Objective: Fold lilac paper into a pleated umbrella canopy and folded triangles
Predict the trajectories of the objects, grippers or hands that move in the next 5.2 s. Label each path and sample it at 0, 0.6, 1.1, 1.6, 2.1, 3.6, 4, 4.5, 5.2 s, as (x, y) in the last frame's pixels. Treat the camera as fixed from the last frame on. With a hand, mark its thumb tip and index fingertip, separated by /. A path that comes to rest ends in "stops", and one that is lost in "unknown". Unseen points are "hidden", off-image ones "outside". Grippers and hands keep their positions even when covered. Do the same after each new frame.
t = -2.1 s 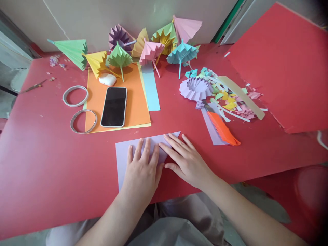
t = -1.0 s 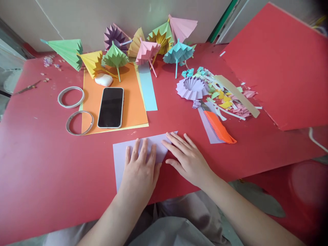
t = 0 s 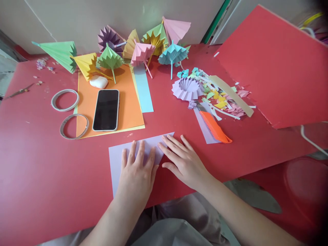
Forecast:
left hand: (153, 162)/(154, 148) (152, 162)/(154, 148) (153, 162)/(154, 148) (154, 162)/(154, 149) (151, 163)/(154, 149) (152, 164)/(152, 149) (152, 166)/(152, 150) (155, 170)/(151, 150) (155, 169)/(152, 150)
right hand: (163, 161)/(157, 145) (169, 155)/(165, 137) (170, 154)/(165, 137) (166, 159)/(161, 145) (160, 173)/(156, 162) (152, 236)/(139, 225) (165, 174)/(155, 169) (180, 138)/(172, 133) (157, 156)/(160, 136)

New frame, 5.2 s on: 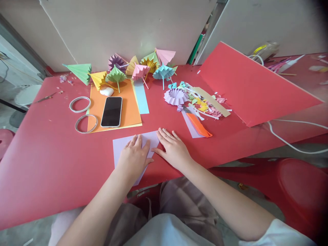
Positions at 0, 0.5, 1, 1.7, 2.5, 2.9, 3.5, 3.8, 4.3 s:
left hand: (150, 157)/(148, 142) (151, 159)/(149, 141) (152, 157)/(152, 141) (151, 157)/(152, 142) (151, 155)/(152, 141) (151, 155)/(152, 142) (139, 172)/(147, 159) (135, 187)/(141, 172) (132, 201)/(135, 186)
right hand: (152, 147)/(155, 132) (153, 147)/(157, 130) (157, 150)/(153, 140) (172, 133)/(165, 130) (153, 149)/(152, 134) (152, 152)/(153, 134) stops

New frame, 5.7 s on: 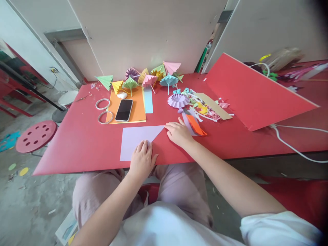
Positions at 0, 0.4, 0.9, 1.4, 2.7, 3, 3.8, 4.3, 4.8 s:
left hand: (157, 153)/(151, 142) (168, 145)/(160, 131) (166, 145)/(161, 132) (162, 143)/(158, 131) (151, 137)/(149, 127) (152, 137)/(149, 127) (151, 138)/(148, 129) (150, 140)/(144, 129) (143, 146)/(139, 131)
right hand: (170, 130)/(163, 128) (172, 127)/(166, 124) (162, 134)/(156, 128) (161, 135)/(158, 127) (168, 130)/(164, 128) (170, 127)/(166, 126) (142, 118)/(147, 111) (140, 125)/(142, 114) unknown

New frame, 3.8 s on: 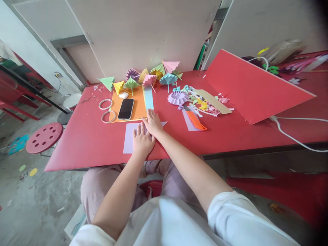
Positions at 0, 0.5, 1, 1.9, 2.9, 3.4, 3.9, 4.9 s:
folded lilac paper sheet: (140, 135) (140, 135) (140, 135) (140, 135) (151, 149) (152, 148) (145, 141) (139, 143)
left hand: (153, 135)/(150, 126) (152, 136)/(146, 127) (145, 142)/(141, 129) (134, 153)/(131, 139) (142, 167)/(150, 161) (151, 162)/(155, 172) (148, 165)/(149, 167) (143, 165)/(130, 147)
right hand: (143, 116)/(148, 109) (142, 122)/(144, 113) unknown

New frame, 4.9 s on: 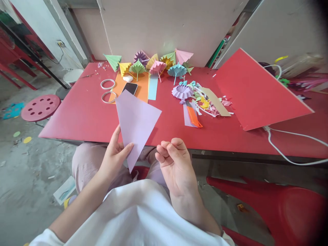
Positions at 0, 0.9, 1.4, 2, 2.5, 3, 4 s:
folded lilac paper sheet: (135, 124) (147, 136) (138, 138) (159, 129) (160, 120) (156, 117) (156, 117)
left hand: (134, 143)/(125, 127) (146, 148)/(149, 146) (143, 152)/(146, 150) (143, 149)/(144, 139) (144, 125)/(146, 116) (154, 130)/(151, 118) (155, 138)/(154, 122)
right hand: (169, 144)/(172, 144) (148, 149)/(154, 152) (162, 137)/(151, 137) (162, 134)/(169, 125) (177, 117)/(182, 110) (157, 106)/(153, 104) (156, 118)/(153, 111)

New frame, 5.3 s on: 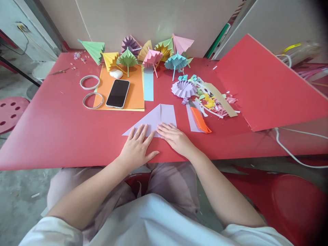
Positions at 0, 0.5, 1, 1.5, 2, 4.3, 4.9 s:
right hand: (164, 135)/(153, 131) (165, 134)/(155, 131) (164, 135)/(155, 132) (164, 135)/(156, 131) (164, 110)/(164, 104) (155, 124)/(153, 119) (153, 127)/(152, 119)

